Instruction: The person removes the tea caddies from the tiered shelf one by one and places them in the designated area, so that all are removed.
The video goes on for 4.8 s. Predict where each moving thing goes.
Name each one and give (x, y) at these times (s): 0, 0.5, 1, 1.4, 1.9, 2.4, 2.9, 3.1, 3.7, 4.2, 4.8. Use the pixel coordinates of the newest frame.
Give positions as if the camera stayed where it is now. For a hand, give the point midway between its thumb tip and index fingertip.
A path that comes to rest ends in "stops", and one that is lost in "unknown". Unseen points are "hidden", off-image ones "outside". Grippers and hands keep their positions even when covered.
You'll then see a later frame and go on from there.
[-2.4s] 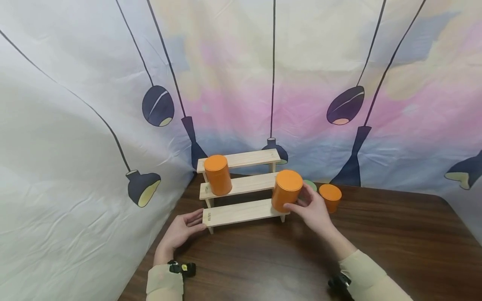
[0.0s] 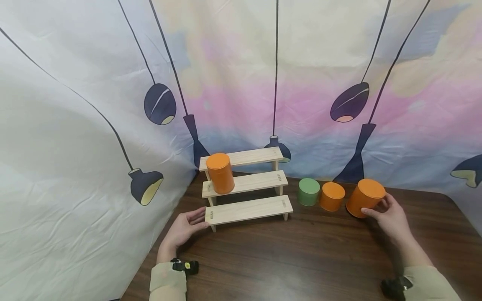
right hand: (364, 198) (362, 198) (361, 199) (360, 199) (361, 199) (361, 199) (368, 197) (377, 195) (360, 190) (280, 185) (228, 176)

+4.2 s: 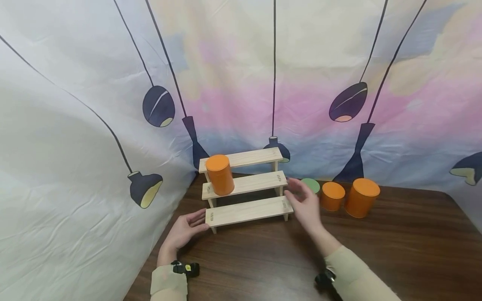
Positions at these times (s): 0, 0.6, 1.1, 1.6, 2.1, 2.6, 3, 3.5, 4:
tall orange tea caddy: (220, 175) (220, 175) (220, 175) (220, 175) (220, 175) (220, 176) (220, 177) (225, 184) (250, 191)
right hand: (280, 186) (228, 177) (217, 175) (217, 176) (216, 175) (217, 176) (217, 178) (222, 185) (247, 193)

